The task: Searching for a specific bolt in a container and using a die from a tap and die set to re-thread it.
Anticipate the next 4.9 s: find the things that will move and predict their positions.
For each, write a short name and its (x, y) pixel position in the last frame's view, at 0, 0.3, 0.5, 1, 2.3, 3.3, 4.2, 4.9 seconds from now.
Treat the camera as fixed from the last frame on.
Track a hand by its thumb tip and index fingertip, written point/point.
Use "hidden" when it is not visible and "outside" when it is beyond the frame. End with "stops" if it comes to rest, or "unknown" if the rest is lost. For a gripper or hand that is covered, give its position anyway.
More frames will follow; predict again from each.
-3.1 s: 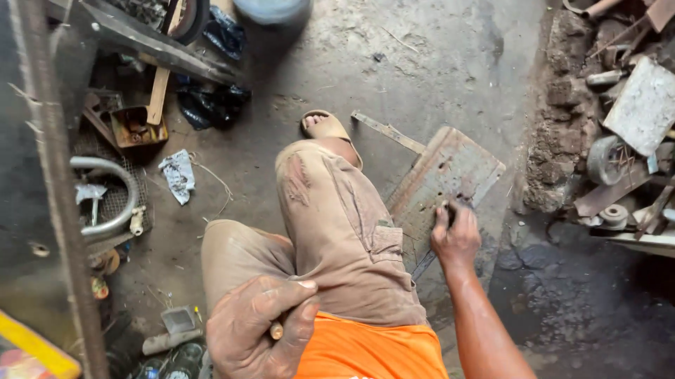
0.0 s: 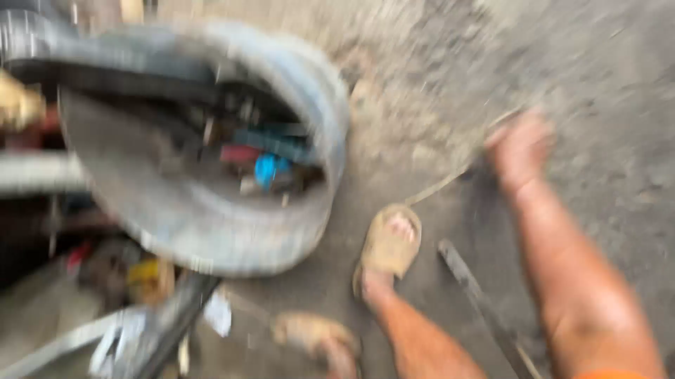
round metal threading die: hidden (321, 214) (199, 355) outside outside outside outside outside
right hand: (505, 122)/(520, 116) (312, 220)/(317, 221) (211, 351)/(201, 350) outside outside outside outside outside

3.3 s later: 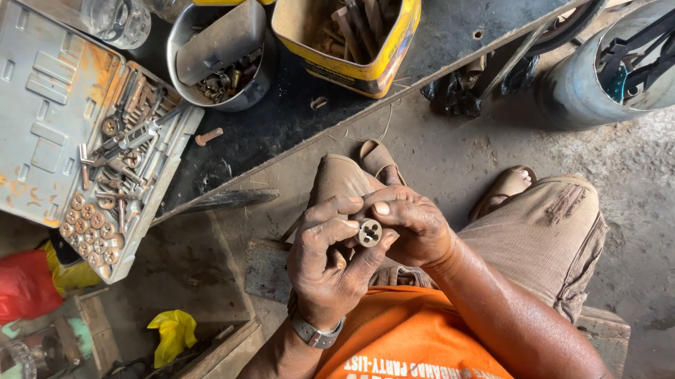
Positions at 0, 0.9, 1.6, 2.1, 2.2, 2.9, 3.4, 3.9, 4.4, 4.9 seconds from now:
round metal threading die: (368, 233) (365, 224) (362, 234) (367, 233) (369, 232) (387, 225) (398, 227) (402, 227) (403, 227) (405, 222)
rusty bolt: (340, 259) (343, 260) (334, 264) (337, 262) (339, 262) (359, 259) (366, 258) (369, 258) (370, 256) (371, 251)
left hand: (389, 239)/(353, 228) (366, 228)/(356, 220) (371, 236)/(359, 217) (374, 235)/(364, 216) (375, 235)/(367, 215) (398, 237)/(391, 206) (402, 241)/(399, 205) (404, 241)/(404, 206) (405, 240)/(403, 203) (407, 235)/(406, 200)
right hand: (378, 212)/(366, 230) (371, 234)/(362, 217) (377, 224)/(353, 243) (382, 221)/(359, 241) (384, 220)/(364, 243) (405, 221)/(381, 223) (414, 225)/(391, 223) (417, 227)/(394, 226) (419, 226)/(396, 226) (420, 222)/(396, 217)

